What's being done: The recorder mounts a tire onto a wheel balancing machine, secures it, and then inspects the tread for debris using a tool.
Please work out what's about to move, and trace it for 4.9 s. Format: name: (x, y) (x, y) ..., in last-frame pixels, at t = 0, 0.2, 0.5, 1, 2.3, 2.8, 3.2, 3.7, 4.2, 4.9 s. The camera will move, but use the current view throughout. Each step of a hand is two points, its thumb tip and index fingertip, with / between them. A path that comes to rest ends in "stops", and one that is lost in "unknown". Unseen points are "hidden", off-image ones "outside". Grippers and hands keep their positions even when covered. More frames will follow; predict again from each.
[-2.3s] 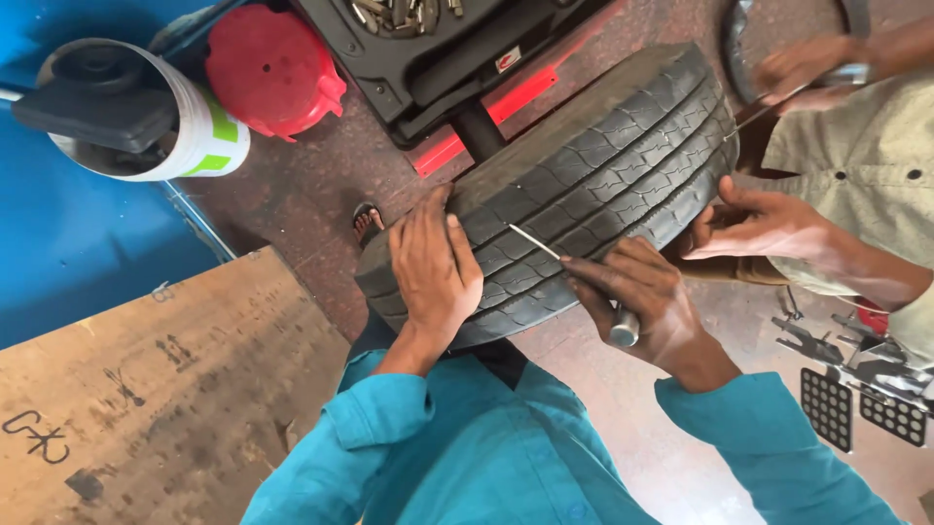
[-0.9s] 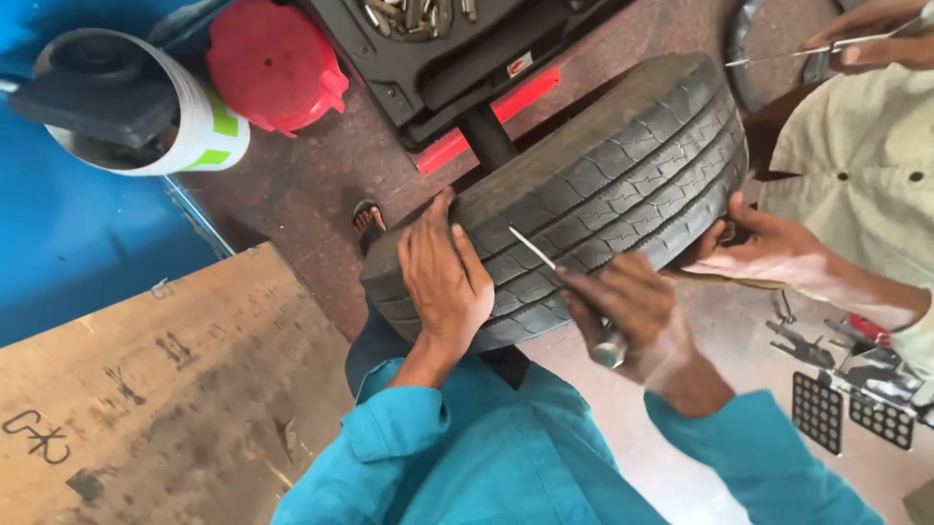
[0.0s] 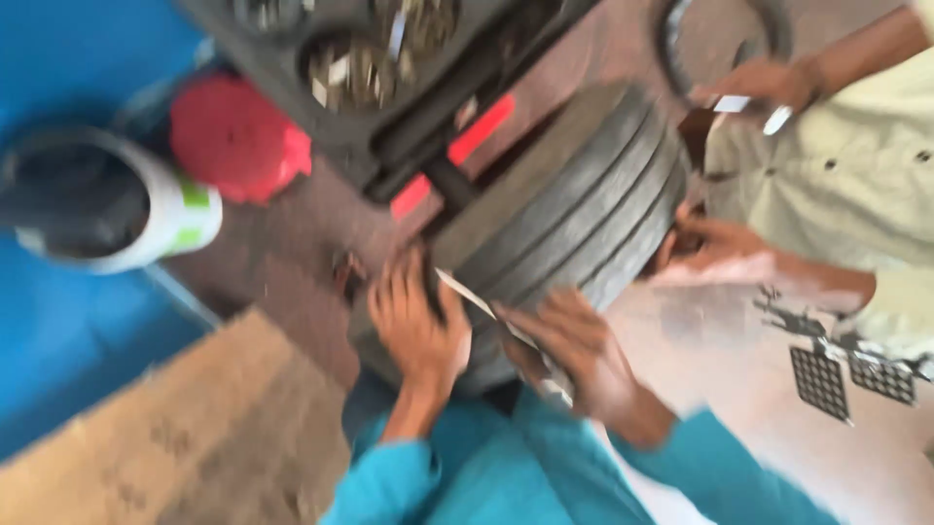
black rubber tire: (528, 230) (551, 236) (562, 226) (573, 196) (570, 199) (561, 201) (564, 199) (580, 207) (599, 216) (584, 197)
metal T-handle pick tool: (508, 325) (611, 312) (657, 267) (654, 241) (601, 245) (631, 293) (625, 314) (607, 325) (685, 300) (606, 242)
left hand: (446, 280)/(416, 248) (439, 283)/(421, 251) (535, 245)/(490, 201) (538, 226)/(499, 184) (526, 241)/(500, 195) (511, 233)/(496, 192) (507, 233)/(492, 193) (506, 237)/(492, 198) (503, 273)/(472, 236) (580, 269)/(507, 207)
right hand: (503, 338)/(497, 303) (600, 337)/(598, 308) (655, 275)/(665, 251) (653, 255)/(647, 227) (601, 263)/(591, 233) (623, 303)/(620, 278) (623, 325)/(614, 300) (591, 325)/(597, 307) (681, 311)/(685, 288) (631, 269)/(615, 231)

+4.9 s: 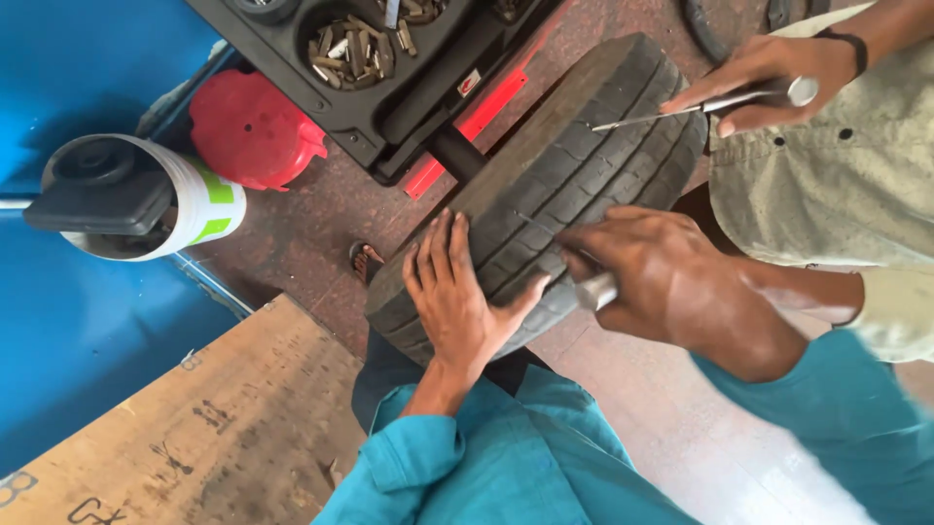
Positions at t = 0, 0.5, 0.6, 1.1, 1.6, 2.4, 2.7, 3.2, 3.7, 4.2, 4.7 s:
black rubber tire: (540, 201) (535, 194) (531, 199) (529, 187) (543, 190) (512, 210) (530, 203) (534, 211) (522, 195) (525, 195) (546, 193)
metal T-handle pick tool: (562, 248) (534, 279) (556, 285) (580, 223) (606, 219) (533, 256) (607, 280) (587, 305) (593, 280) (593, 272) (577, 283)
left hand: (541, 275)/(459, 216) (506, 298)/(423, 237) (487, 299)/(407, 240) (502, 247)/(431, 196) (492, 256)/(433, 212) (441, 266)/(415, 232) (431, 267)/(407, 232) (435, 280)/(414, 245) (452, 251)/(424, 213) (456, 236)/(431, 204) (456, 248)/(431, 211)
right hand: (589, 275)/(571, 237) (530, 305)/(524, 278) (548, 292)/(544, 267) (583, 237)/(574, 207) (606, 231)/(602, 207) (534, 271)/(523, 257) (609, 285)/(599, 267) (590, 318)/(580, 293) (597, 287)/(592, 268) (596, 276)/(586, 252) (571, 298)/(566, 274)

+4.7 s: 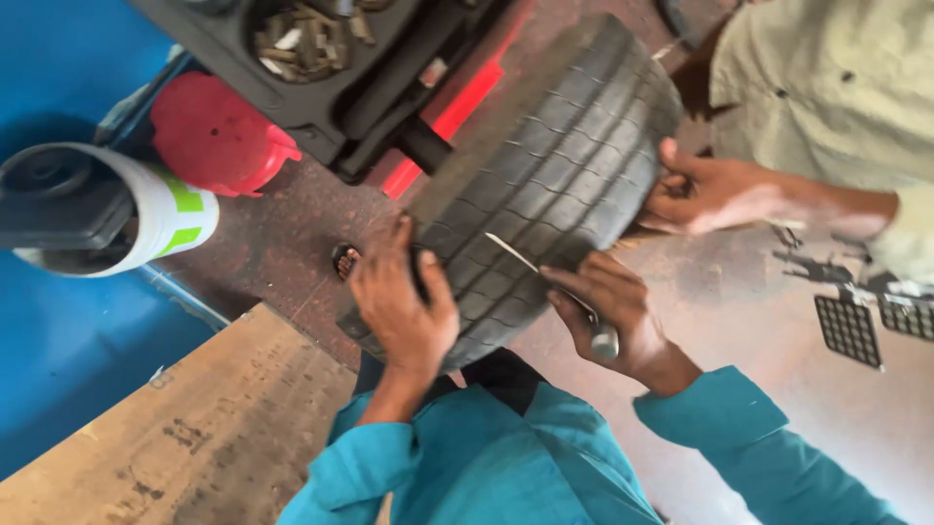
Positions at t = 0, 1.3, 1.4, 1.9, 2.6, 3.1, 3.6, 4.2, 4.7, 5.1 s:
black rubber tire: (518, 194) (538, 170) (541, 171) (537, 165) (534, 142) (534, 153) (516, 162) (520, 197) (536, 215) (533, 241)
metal T-handle pick tool: (555, 283) (609, 249) (613, 254) (596, 240) (638, 212) (594, 221) (549, 199) (464, 210) (625, 276) (616, 277)
left hand: (432, 255)/(404, 219) (539, 251)/(452, 190) (539, 250)/(453, 191) (543, 253)/(455, 191) (539, 245)/(449, 186) (517, 243)/(430, 183) (545, 255)/(433, 170) (548, 318)/(449, 249) (553, 330)/(448, 258) (560, 304)/(452, 244)
right hand: (550, 298)/(542, 275) (615, 262)/(612, 240) (609, 264)/(609, 237) (598, 255)/(590, 232) (633, 231)/(625, 203) (592, 245)/(588, 211) (550, 216)/(545, 186) (505, 264)/(460, 201) (622, 286)/(618, 264) (613, 289)/(606, 270)

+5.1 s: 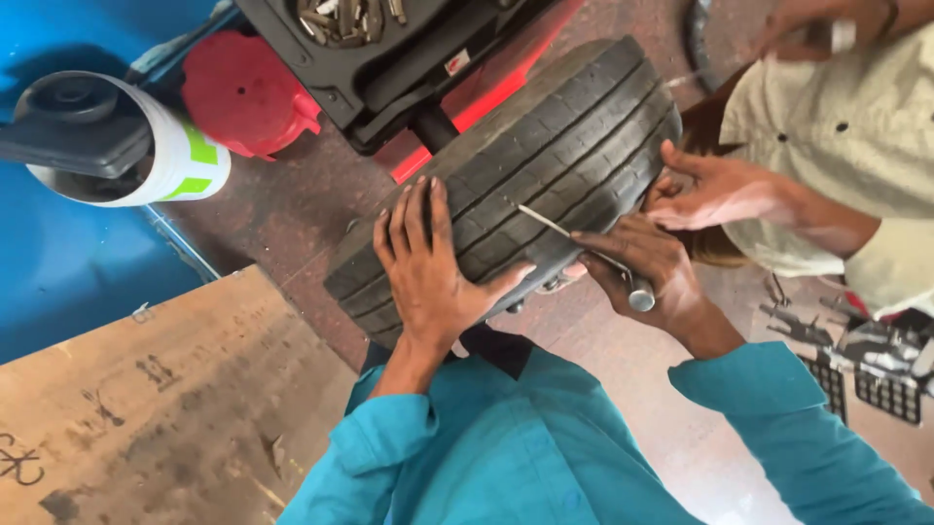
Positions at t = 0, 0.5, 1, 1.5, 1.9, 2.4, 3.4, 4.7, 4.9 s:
black rubber tire: (511, 194) (518, 181) (519, 180) (508, 182) (506, 191) (504, 195) (512, 189) (518, 195) (531, 202)
metal T-handle pick tool: (587, 245) (563, 262) (590, 244) (577, 240) (567, 233) (549, 216) (579, 216) (615, 215) (533, 233)
left hand: (528, 265)/(431, 182) (528, 279)/(437, 187) (510, 272)/(414, 191) (513, 283)/(419, 202) (503, 275)/(411, 193) (497, 284)/(407, 204) (535, 276)/(445, 186) (519, 236)/(452, 178) (516, 233)/(455, 175)
right hand: (583, 259)/(578, 235) (574, 286)/(560, 245) (591, 253)/(584, 229) (581, 254)/(572, 230) (571, 246)/(563, 222) (559, 234)/(545, 211) (587, 231)/(576, 211) (617, 227)/(609, 204) (559, 267)/(546, 233)

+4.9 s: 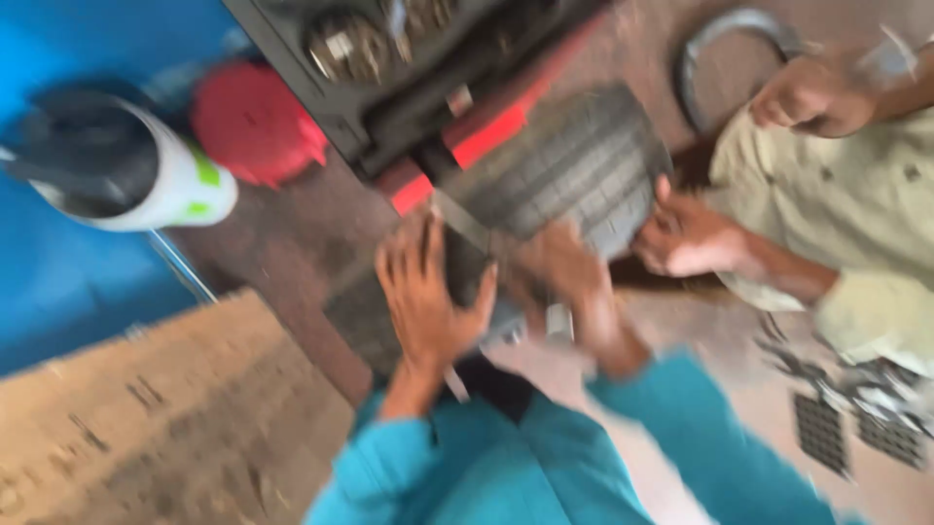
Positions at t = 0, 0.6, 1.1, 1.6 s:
black rubber tire: (504, 226) (491, 187) (492, 194) (487, 221)
metal T-handle pick tool: (504, 255) (580, 247) (571, 230) (558, 271)
left hand: (489, 256)/(430, 199) (481, 243)/(391, 178) (484, 245)/(401, 183) (489, 278)/(410, 212)
right hand: (529, 289)/(516, 256) (575, 260)/(579, 235) (574, 249)/(563, 228) (550, 288)/(545, 268)

